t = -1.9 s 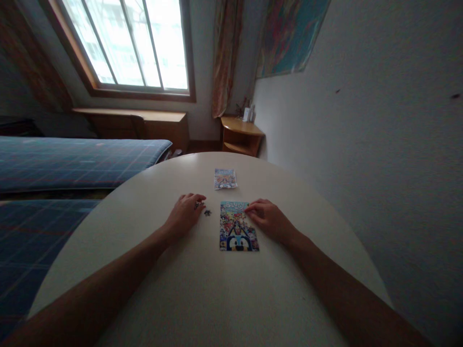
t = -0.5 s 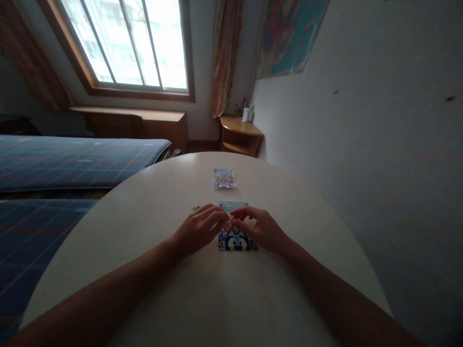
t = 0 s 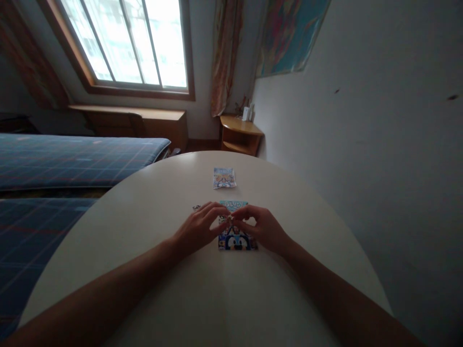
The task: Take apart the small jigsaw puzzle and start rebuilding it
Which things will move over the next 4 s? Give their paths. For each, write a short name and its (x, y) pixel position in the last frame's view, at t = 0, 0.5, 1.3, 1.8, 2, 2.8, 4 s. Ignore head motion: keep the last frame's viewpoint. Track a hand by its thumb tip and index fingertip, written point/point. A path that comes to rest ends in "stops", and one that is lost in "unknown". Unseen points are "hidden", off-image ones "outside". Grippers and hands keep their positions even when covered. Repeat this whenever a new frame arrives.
light multicolored jigsaw piece: (231, 217) (230, 217) (232, 218) (232, 218) (234, 218) (248, 222) hidden
left hand: (229, 223)/(230, 216) (229, 222)/(225, 220) (228, 221)/(228, 219) (228, 220)/(226, 221) (230, 225)/(230, 225) (231, 268)/(249, 251) (208, 211)/(210, 202)
right hand: (233, 222)/(230, 217) (233, 219)/(228, 216) (233, 224)/(232, 217) (232, 226)/(233, 220) (240, 220)/(239, 219) (249, 222)/(249, 222) (250, 213)/(249, 210)

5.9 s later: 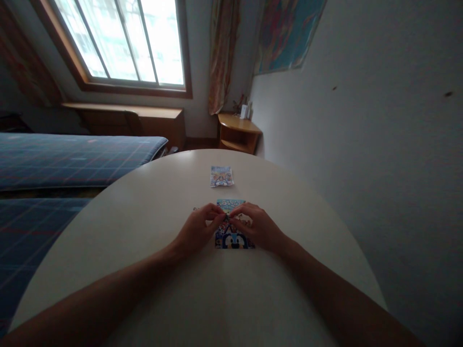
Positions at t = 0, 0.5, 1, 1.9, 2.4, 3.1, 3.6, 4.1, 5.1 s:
dark jigsaw piece: (227, 216) (228, 216) (231, 218) (230, 213) (245, 206) (246, 210) (245, 210) (246, 213) hidden
left hand: (225, 216)/(224, 217) (225, 215)/(224, 218) (229, 222)/(228, 226) (225, 222)/(225, 228) (228, 233)/(237, 231) (230, 243)/(243, 237) (230, 243)/(242, 237) (229, 242)/(242, 237) (196, 212)/(196, 212)
right hand: (231, 220)/(229, 219) (233, 219)/(231, 220) (232, 216)/(231, 219) (234, 216)/(228, 212) (248, 207)/(242, 203) (248, 212)/(243, 209) (248, 212)/(242, 209) (248, 216)/(243, 214) (249, 212)/(245, 213)

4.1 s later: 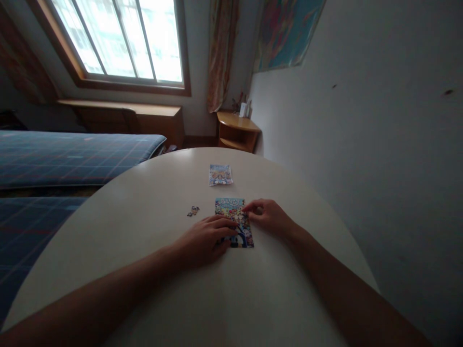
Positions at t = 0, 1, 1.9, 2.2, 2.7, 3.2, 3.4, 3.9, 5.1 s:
colorful jigsaw piece: (195, 209) (195, 209) (211, 209) (228, 216) (227, 218) (244, 204) (242, 208) (242, 208) hidden
left hand: (228, 241)/(241, 236) (194, 211)/(194, 210) (208, 210)/(211, 208) (223, 218)/(226, 217) (228, 222)/(231, 227) (232, 247)/(244, 235) (231, 252)/(244, 241) (231, 250)/(244, 240) (220, 226)/(224, 220)
right hand: (247, 214)/(242, 212) (248, 211)/(244, 212) (245, 211)/(242, 211) (231, 218)/(228, 218) (229, 217)/(227, 219) (244, 204)/(242, 204) (244, 207)/(240, 209) (242, 207)/(239, 209) (244, 205)/(243, 206)

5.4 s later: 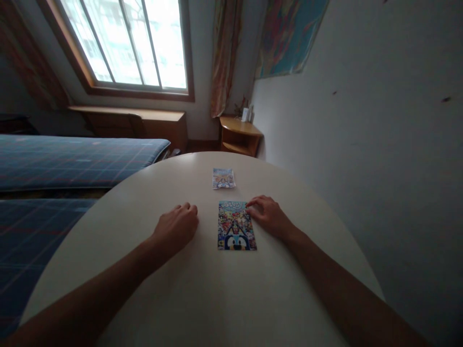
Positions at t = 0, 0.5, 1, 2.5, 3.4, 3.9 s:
blue and orange jigsaw piece: hidden (205, 219) (229, 216) (237, 215) stops
left hand: (194, 217)/(193, 219) (203, 220)/(204, 220) (228, 221)/(226, 217) (231, 235)/(235, 227) stops
right hand: (248, 210)/(246, 207) (248, 207)/(246, 205) (231, 222)/(229, 220) (244, 216)/(240, 215) (244, 219)/(240, 219) (241, 221)/(238, 219)

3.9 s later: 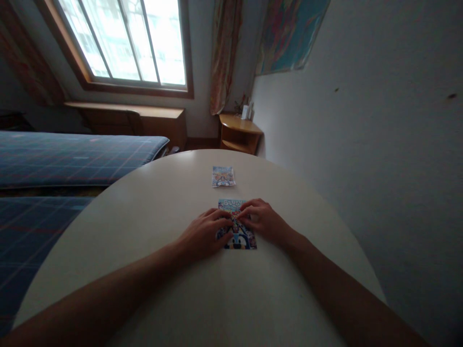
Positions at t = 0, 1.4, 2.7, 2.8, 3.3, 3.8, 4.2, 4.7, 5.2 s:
small cartoon jigsaw puzzle: (237, 224) (237, 224) (251, 204) (251, 203) (255, 192) (256, 184) (256, 178) stops
left hand: (231, 234)/(236, 227) (230, 235)/(233, 219) (217, 219)/(223, 210) (217, 219)/(222, 210) (218, 220)/(222, 210) (218, 220)/(222, 210) (220, 223)/(225, 211) (221, 224)/(226, 208) (221, 225)/(226, 208)
right hand: (241, 220)/(238, 218) (245, 217)/(240, 211) (246, 221)/(237, 215) (247, 219)/(237, 208) (254, 205)/(250, 200) (251, 205)/(252, 198) (248, 207)/(253, 192) (235, 231)/(231, 208) (238, 222)/(236, 205)

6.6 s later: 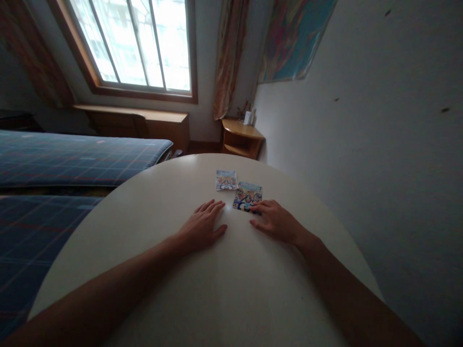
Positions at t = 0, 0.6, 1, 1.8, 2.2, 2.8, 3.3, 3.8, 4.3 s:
small cartoon jigsaw puzzle: (248, 198) (237, 223) (236, 222) (237, 218) (235, 221) (236, 222) (233, 216) (231, 224) (226, 222)
left hand: (224, 227)/(225, 205) (231, 242)/(231, 208) (227, 240)/(231, 208) (226, 238)/(229, 205) (223, 239)/(228, 205) (223, 241)/(229, 205) (224, 234)/(225, 198) (221, 220)/(226, 208) (223, 214)/(225, 203)
right hand: (251, 222)/(249, 210) (243, 225)/(239, 210) (245, 204)/(245, 198) (257, 196)/(255, 193) (263, 195)/(258, 196) (248, 213)/(248, 203) (245, 205)/(244, 199) (245, 204)/(240, 199) (226, 232)/(226, 216)

